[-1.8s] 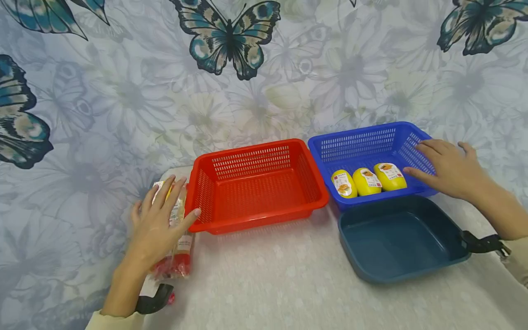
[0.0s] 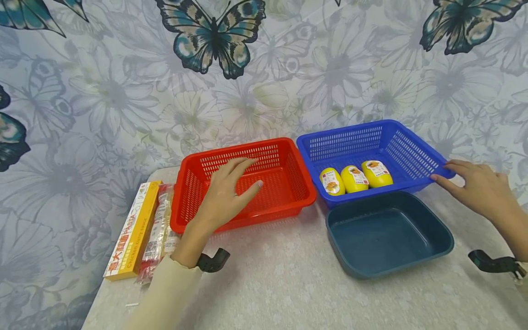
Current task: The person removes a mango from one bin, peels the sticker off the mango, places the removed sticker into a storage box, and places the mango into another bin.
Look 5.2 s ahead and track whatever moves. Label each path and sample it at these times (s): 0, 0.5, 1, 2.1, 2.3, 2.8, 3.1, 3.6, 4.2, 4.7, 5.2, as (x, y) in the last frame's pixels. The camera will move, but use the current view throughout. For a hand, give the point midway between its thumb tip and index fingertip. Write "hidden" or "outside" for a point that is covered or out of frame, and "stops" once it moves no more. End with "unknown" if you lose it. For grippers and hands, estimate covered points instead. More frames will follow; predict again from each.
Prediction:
left hand: (254, 172) (274, 163) (304, 156) (351, 142) (353, 143) (359, 150) (365, 154) (369, 162) (371, 175) stops

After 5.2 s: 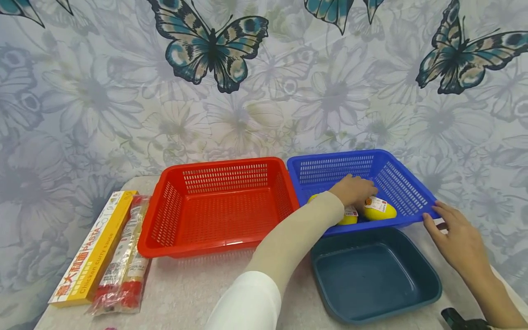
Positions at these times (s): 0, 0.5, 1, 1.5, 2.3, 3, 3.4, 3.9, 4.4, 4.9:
yellow mango: (377, 209) (383, 197) (385, 189) (370, 198) (347, 221) (326, 244) (306, 258) (288, 280) (276, 297) (266, 300)
white printed fruit sticker: (376, 204) (380, 192) (382, 184) (364, 191) (342, 212) (321, 236) (301, 250) (283, 273) (271, 290) (262, 293)
left hand: (366, 204) (369, 194) (368, 186) (353, 194) (328, 214) (309, 236) (288, 252) (271, 274) (260, 290) (252, 296)

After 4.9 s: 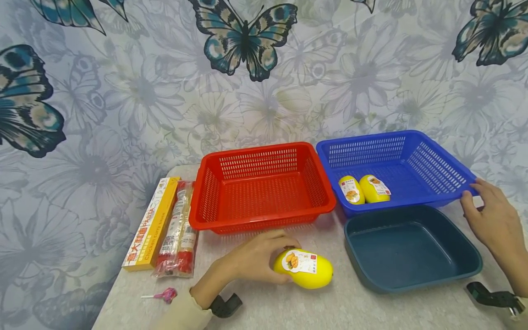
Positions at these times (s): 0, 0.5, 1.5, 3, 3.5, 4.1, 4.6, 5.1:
left hand: (290, 265) (285, 266) (281, 253) (287, 262) stops
right hand: (462, 190) (463, 189) (465, 187) (384, 196) (339, 218) (303, 231) (295, 238) (290, 246)

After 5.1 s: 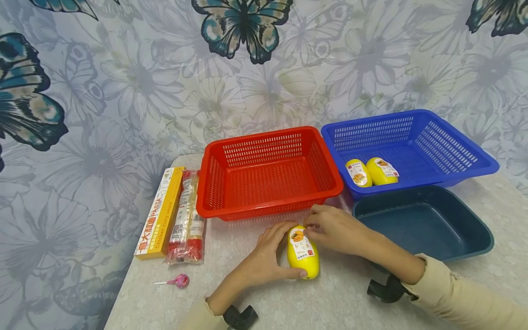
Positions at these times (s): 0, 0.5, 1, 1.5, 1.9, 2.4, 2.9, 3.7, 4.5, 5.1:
white printed fruit sticker: (301, 243) (301, 243) (301, 243) (300, 242) (303, 242) (331, 220) (362, 213) (387, 217) (385, 230) (385, 230)
right hand: (298, 232) (297, 233) (297, 231) (297, 231) (303, 232) (335, 213) (366, 207) (385, 208) (381, 207) (353, 200)

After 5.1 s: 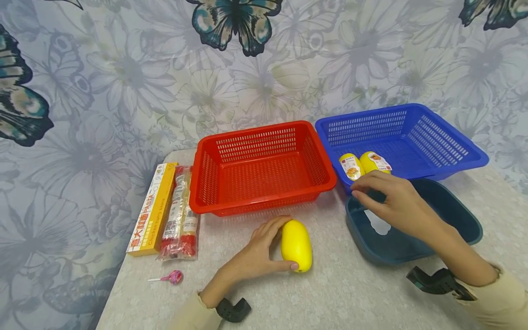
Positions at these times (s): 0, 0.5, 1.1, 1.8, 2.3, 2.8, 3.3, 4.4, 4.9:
yellow mango: (297, 246) (297, 247) (298, 247) (298, 248) (295, 236) (280, 183) (277, 139) (290, 146) (292, 156)
left hand: (287, 241) (288, 243) (289, 245) (291, 244) (287, 233) (273, 182) (270, 137) (286, 144) (289, 153)
right hand: (347, 194) (332, 188) (321, 185) (320, 189) stops

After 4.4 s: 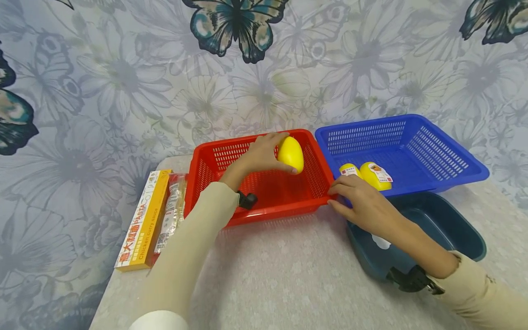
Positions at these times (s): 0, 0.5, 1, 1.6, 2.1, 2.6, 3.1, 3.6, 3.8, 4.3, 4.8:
yellow mango: (290, 155) (292, 165) stops
left hand: (286, 152) (289, 162) (290, 162) (282, 154) (258, 146) (242, 161) (218, 178) (198, 196) (187, 204) (181, 213) (185, 217)

